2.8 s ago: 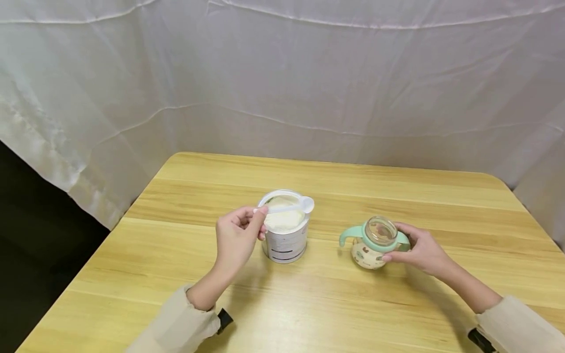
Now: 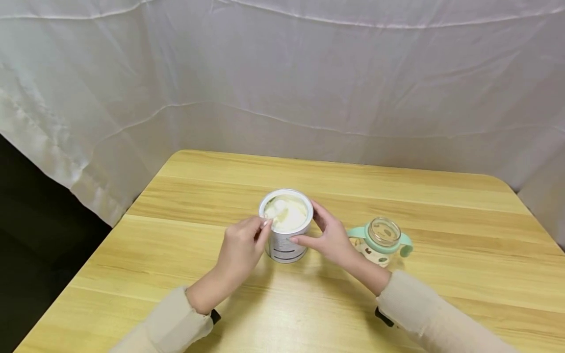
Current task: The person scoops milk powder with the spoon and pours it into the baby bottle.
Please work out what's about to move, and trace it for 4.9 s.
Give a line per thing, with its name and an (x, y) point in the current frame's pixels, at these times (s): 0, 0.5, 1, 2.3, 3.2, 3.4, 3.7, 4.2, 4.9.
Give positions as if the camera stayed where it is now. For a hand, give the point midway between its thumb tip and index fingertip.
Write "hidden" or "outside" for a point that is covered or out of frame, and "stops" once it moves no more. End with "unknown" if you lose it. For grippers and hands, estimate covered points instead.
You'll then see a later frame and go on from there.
white plastic measuring spoon: (275, 214) (280, 217) (286, 221) (268, 212) (268, 211) (269, 214) (268, 212) (270, 211) (273, 208)
left hand: (270, 226) (277, 233) (284, 235) (255, 214) (250, 213) stops

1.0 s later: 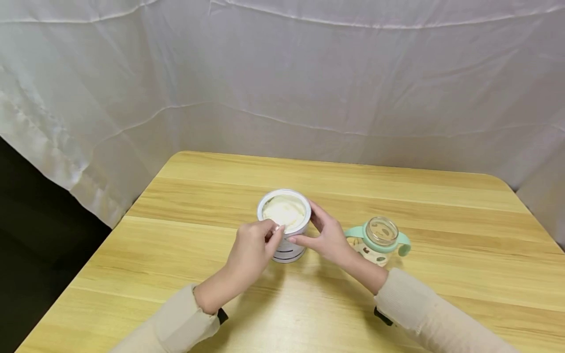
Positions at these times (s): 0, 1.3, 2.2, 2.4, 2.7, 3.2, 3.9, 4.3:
white plastic measuring spoon: (283, 221) (267, 213) (267, 211) (267, 214) (266, 212) (268, 211) (271, 208) hidden
left hand: (282, 235) (254, 214) (248, 214) stops

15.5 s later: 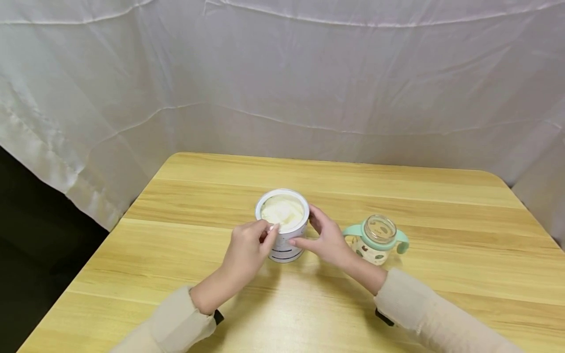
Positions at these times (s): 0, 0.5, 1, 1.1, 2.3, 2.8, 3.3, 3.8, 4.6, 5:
white plastic measuring spoon: (277, 219) (282, 222) (275, 218) (272, 216) (269, 209) (278, 215) (271, 214) (264, 213) stops
left hand: (277, 233) (283, 234) (271, 223) (267, 221) (262, 213) (275, 218) (266, 217) (252, 215) (245, 214) (244, 214)

